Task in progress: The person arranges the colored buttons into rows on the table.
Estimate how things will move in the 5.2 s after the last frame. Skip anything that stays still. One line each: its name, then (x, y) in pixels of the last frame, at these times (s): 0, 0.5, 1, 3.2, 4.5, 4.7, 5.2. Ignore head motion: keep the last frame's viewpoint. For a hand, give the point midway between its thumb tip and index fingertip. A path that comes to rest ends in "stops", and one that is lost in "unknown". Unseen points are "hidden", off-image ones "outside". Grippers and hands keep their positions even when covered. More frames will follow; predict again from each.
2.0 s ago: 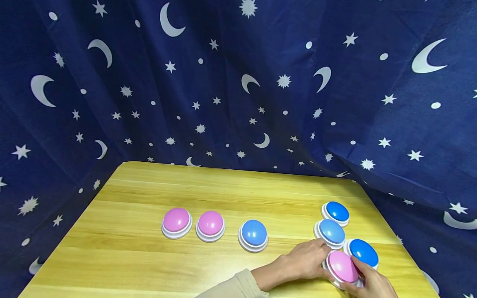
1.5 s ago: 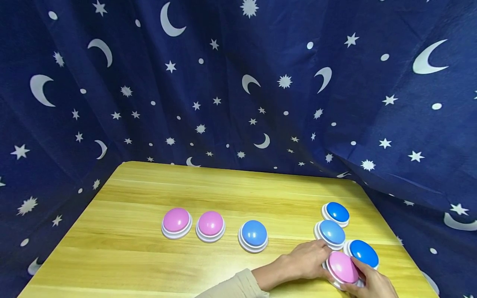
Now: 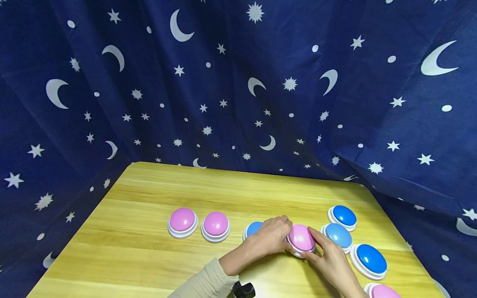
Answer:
pink button with white base: (383, 293) (383, 293) (383, 293) outside (368, 279) (351, 269) (302, 248)
left hand: (299, 246) (297, 244) (298, 246) outside (369, 287) (353, 275) (302, 254)
right hand: (311, 243) (309, 241) (310, 243) outside (380, 282) (362, 271) (311, 252)

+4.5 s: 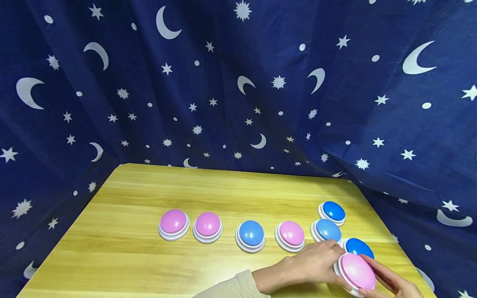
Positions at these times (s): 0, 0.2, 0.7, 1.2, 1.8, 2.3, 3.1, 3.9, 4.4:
pink button with white base: (356, 272) (341, 264) (292, 245) (246, 241) (186, 255) (162, 263) (159, 267) stops
left hand: (357, 280) (342, 268) (293, 251) (245, 248) (187, 263) (160, 274) (156, 279) (194, 250) (253, 242)
right hand: (368, 274) (351, 265) (302, 248) (254, 244) (192, 258) (165, 267) (161, 272) (202, 247) (273, 230)

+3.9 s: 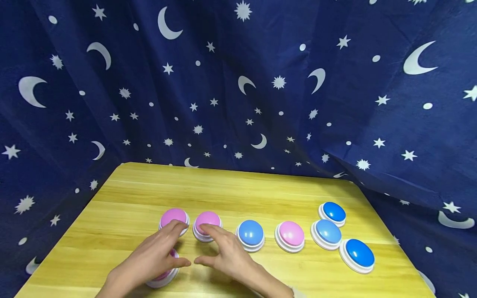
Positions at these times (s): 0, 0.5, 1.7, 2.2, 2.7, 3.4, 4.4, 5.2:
light blue button with white base: (327, 233) (327, 233) (327, 233) (328, 233) (327, 232) (327, 233) (311, 219) (271, 225)
left hand: (193, 249) (252, 242) (327, 246) (328, 246) (326, 244) (326, 241) (309, 226) (270, 233)
right hand: (201, 246) (272, 230) (347, 241) (344, 242) (338, 239) (339, 238) (325, 224) (286, 230)

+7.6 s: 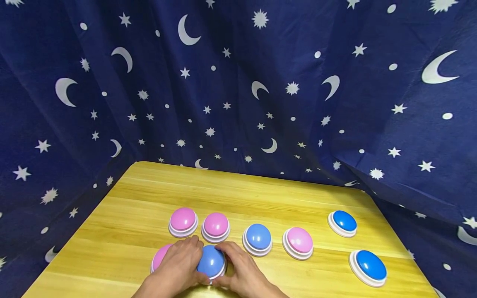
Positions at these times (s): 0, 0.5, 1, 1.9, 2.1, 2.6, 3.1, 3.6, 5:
dark blue button with white base: (370, 267) (370, 267) (370, 267) (370, 267) (370, 267) (370, 267) (367, 264) (368, 265) (307, 258)
left hand: (208, 273) (247, 255) (306, 254) (358, 270) (360, 271) (365, 274) (372, 272) (372, 272) (305, 266)
right hand: (217, 268) (256, 249) (323, 243) (380, 262) (384, 264) (388, 271) (388, 277) (386, 277) (320, 264)

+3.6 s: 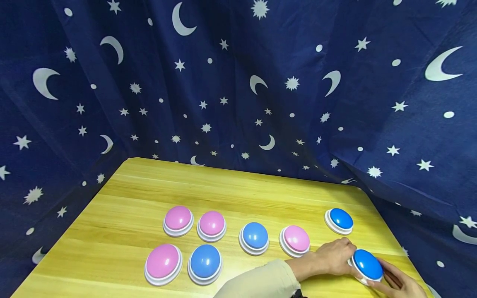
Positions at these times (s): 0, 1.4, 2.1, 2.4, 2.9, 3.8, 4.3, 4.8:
dark blue button with white base: (367, 266) (307, 261) (262, 270) (252, 273) (248, 276) (253, 282) stops
left hand: (368, 270) (303, 267) (260, 276) (250, 277) (245, 279) (286, 252) (319, 237) (332, 238)
right hand: (382, 275) (318, 264) (273, 275) (262, 277) (257, 279) (294, 261) (346, 245) (357, 243)

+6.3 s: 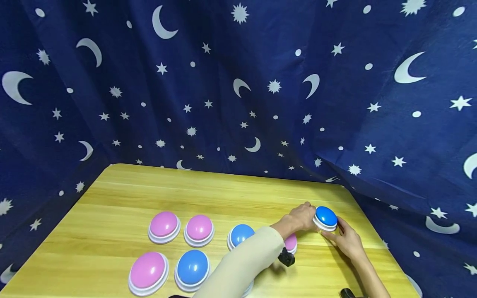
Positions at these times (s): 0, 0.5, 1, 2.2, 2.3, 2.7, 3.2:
dark blue button with white base: (326, 218) (325, 217) (328, 217) (310, 230) (307, 235) (295, 253) (289, 268)
left hand: (324, 227) (324, 222) (325, 221) (308, 236) (305, 241) (292, 260) (286, 276)
right hand: (337, 227) (338, 225) (339, 225) (323, 237) (319, 241) (305, 260) (298, 274)

